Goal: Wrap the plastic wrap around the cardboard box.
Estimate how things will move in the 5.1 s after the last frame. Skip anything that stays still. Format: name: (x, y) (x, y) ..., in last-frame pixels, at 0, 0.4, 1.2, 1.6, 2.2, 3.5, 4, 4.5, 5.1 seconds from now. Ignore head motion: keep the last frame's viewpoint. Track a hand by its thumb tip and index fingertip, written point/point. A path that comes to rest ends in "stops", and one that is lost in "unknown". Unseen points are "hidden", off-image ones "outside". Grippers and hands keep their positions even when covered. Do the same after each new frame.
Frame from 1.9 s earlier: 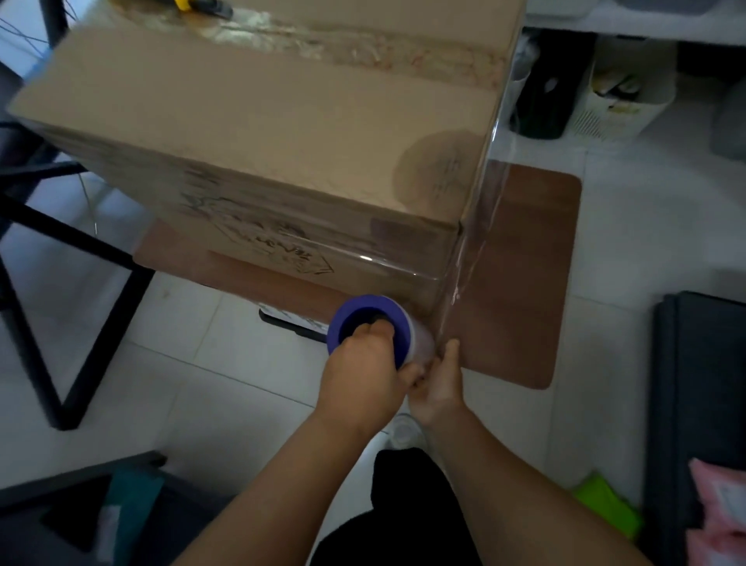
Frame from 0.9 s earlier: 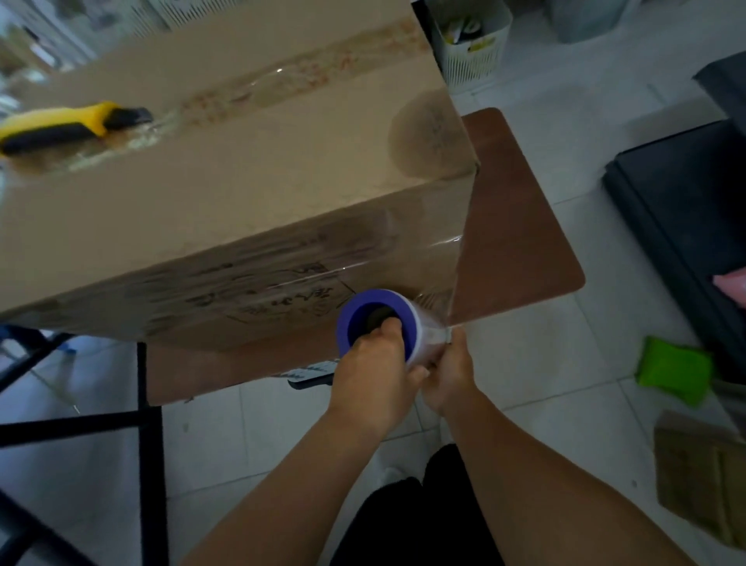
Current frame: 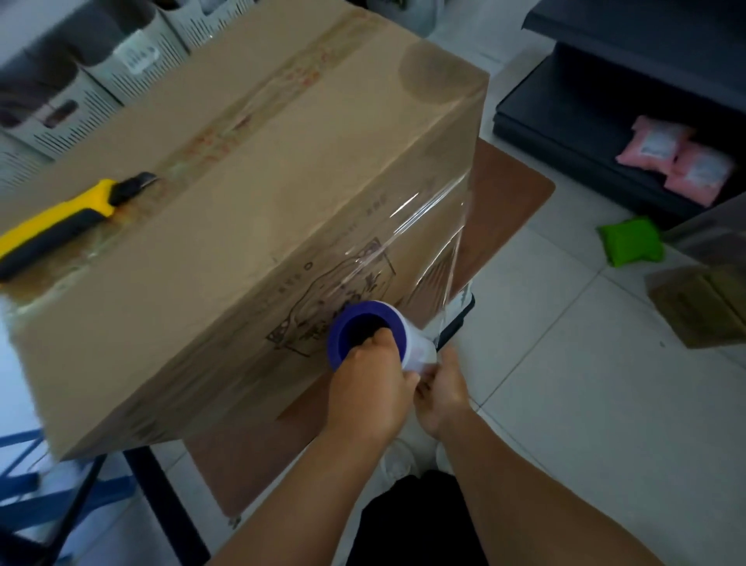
plastic wrap roll with purple core: (381, 341) (346, 371) (288, 428) (270, 447) (211, 475) (186, 448) (196, 441) (188, 438) (178, 411)
left hand: (416, 358)/(391, 328) (373, 395)/(351, 355) (302, 464)/(287, 424) (280, 481)/(265, 442) (208, 515)/(202, 485) (170, 497)/(162, 468) (166, 500)/(172, 462) (142, 505)/(157, 466) (114, 475)/(130, 441)
right hand: (442, 347)/(423, 364) (409, 376)/(384, 394) (362, 432)/(338, 456) (348, 448)/(323, 471) (294, 479)/(262, 506) (265, 467)/(242, 458) (259, 480)/(247, 457) (248, 480)/(244, 457) (221, 462)/(224, 437)

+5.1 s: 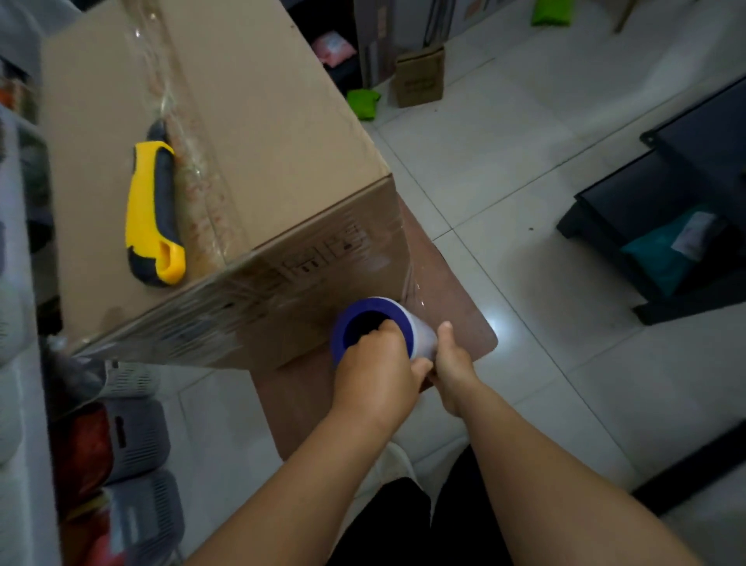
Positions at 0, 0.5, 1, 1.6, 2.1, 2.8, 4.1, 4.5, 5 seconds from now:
plastic wrap roll with purple core: (384, 335) (362, 348) (329, 368) (286, 381) (258, 398) (217, 396) (197, 333) (201, 320) (185, 306)
left hand: (428, 346)/(398, 333) (399, 364)/(373, 341) (350, 395)/(332, 371) (291, 417)/(278, 388) (260, 435)/(248, 408) (193, 442)/(190, 414) (153, 372)/(164, 343) (150, 353)/(165, 327) (130, 330)/(150, 312)
right hand: (443, 324)/(422, 348) (426, 342)/(399, 359) (396, 371)/(369, 380) (355, 392)/(329, 397) (334, 407)/(296, 424) (288, 415)/(275, 408) (246, 377)/(240, 352) (243, 370)/(236, 345) (210, 371)/(192, 342)

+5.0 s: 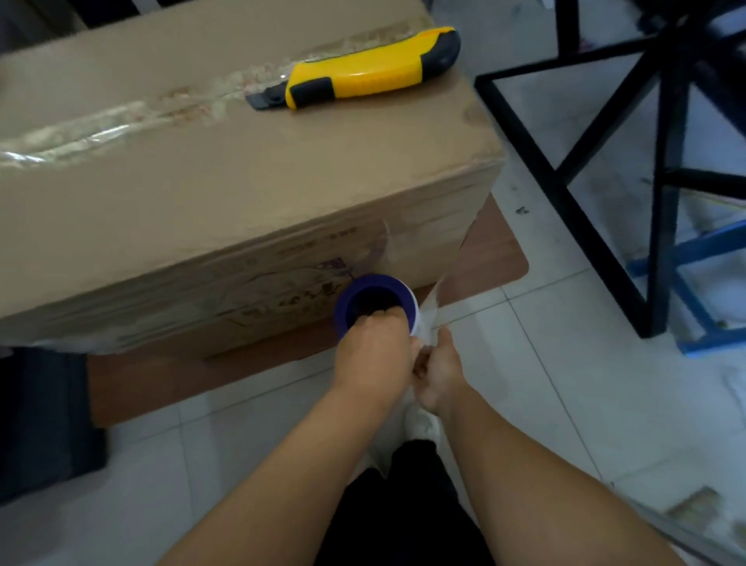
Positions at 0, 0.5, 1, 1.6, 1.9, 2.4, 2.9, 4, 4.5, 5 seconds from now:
plastic wrap roll with purple core: (380, 317) (369, 323) (346, 335) (286, 359) (250, 361) (189, 380) (139, 394) (88, 362) (78, 349) (72, 325)
left hand: (417, 323)/(397, 311) (402, 334)/(385, 312) (355, 357)/(352, 328) (285, 388)/(288, 358) (230, 401)/(235, 369) (153, 422)/(164, 397) (97, 444)/(106, 425) (44, 398)/(49, 383) (33, 379)/(39, 367) (25, 352)/(31, 338)
right hand: (442, 333)/(411, 347) (435, 340)/(409, 352) (411, 364)/(379, 360) (357, 386)/(322, 401) (315, 397)/(286, 381) (258, 416)/(245, 402) (223, 419)/(189, 406) (157, 396)/(144, 377) (148, 387)/(125, 371) (136, 367)/(122, 348)

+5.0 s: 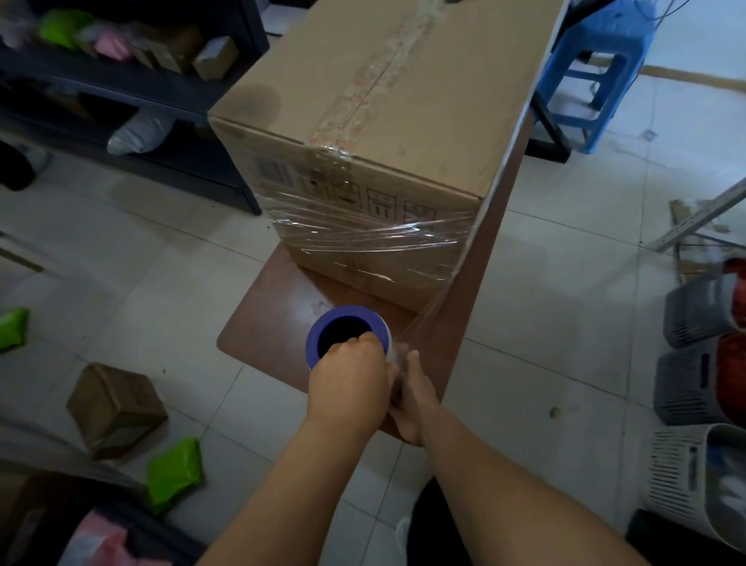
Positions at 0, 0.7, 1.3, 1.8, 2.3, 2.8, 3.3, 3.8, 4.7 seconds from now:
plastic wrap roll with purple core: (352, 350) (311, 304) (314, 293) (286, 283) (266, 262) (253, 231) (268, 209) (283, 188) (302, 168)
left hand: (385, 352)/(372, 344) (327, 306)/(319, 295) (302, 301)/(311, 290) (265, 298)/(278, 282) (230, 267)/(252, 256) (222, 229)/(240, 221) (225, 192)/(239, 190) (230, 171)/(248, 165) (262, 130)/(275, 139)
right hand: (414, 352)/(373, 371) (370, 347)/(338, 342) (357, 355)/(331, 339) (323, 343)/(311, 330) (285, 323)/(281, 307) (271, 294)/(263, 278) (272, 271)/(281, 260) (284, 258)/(283, 232) (281, 219)/(296, 206)

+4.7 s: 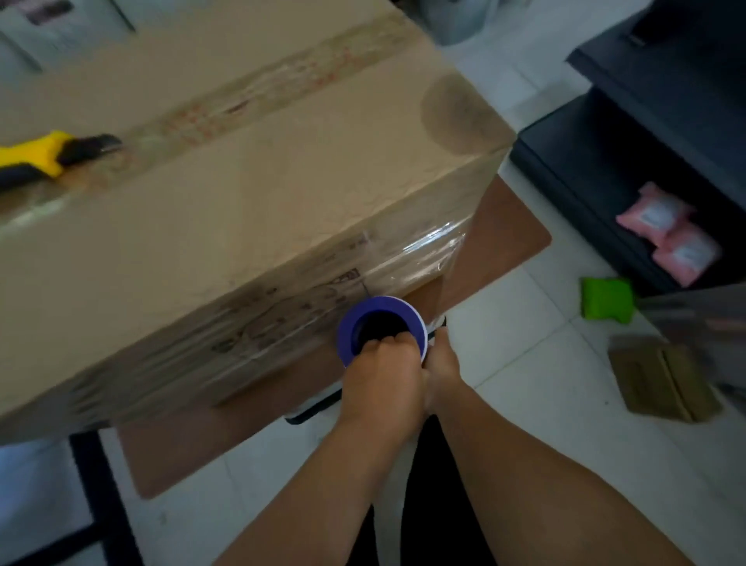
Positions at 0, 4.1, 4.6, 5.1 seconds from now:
plastic wrap roll with purple core: (385, 336) (8, 470) outside (54, 371)
left hand: (417, 352)/(406, 337) (41, 495)/(45, 466) (29, 454)/(31, 424) (3, 412)/(20, 377)

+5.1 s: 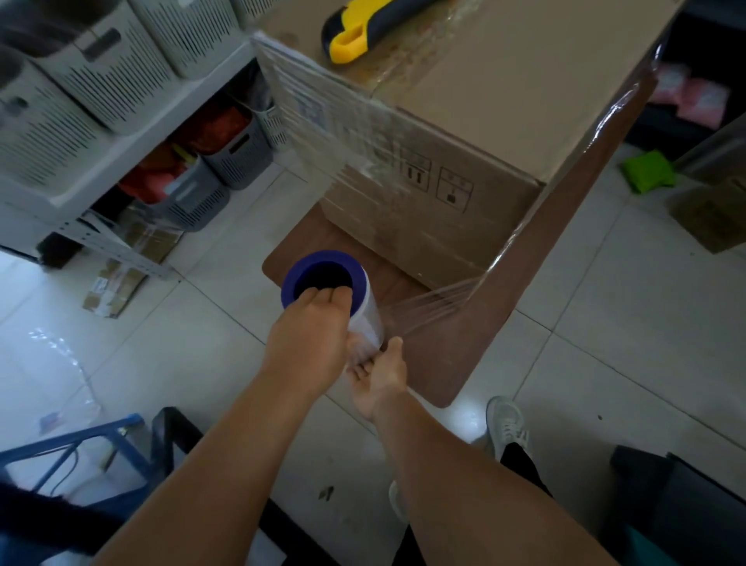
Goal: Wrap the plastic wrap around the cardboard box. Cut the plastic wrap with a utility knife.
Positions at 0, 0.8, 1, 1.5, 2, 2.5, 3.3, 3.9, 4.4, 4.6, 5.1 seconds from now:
yellow and black utility knife: (379, 16) (379, 16) (379, 16) (379, 16) (379, 16) (379, 16) outside (445, 246) (458, 383) (448, 379) (452, 404)
left hand: (348, 319)/(347, 284) (350, 316)/(348, 277) (349, 320)/(345, 279) (352, 309)/(302, 281) (301, 150)/(234, 126) outside (424, 41)/(401, 4) (383, 297)/(363, 236) (394, 312)/(391, 285) (389, 297)/(388, 301) (385, 294)/(383, 304)
right hand: (387, 339)/(361, 349) (394, 341)/(371, 347) (408, 335)/(384, 345) (416, 310)/(386, 324) (431, 139)/(396, 158) outside/(412, 6) outside (415, 214)/(409, 216) (426, 353)/(435, 358) (425, 350)/(433, 346) (437, 382)/(443, 376)

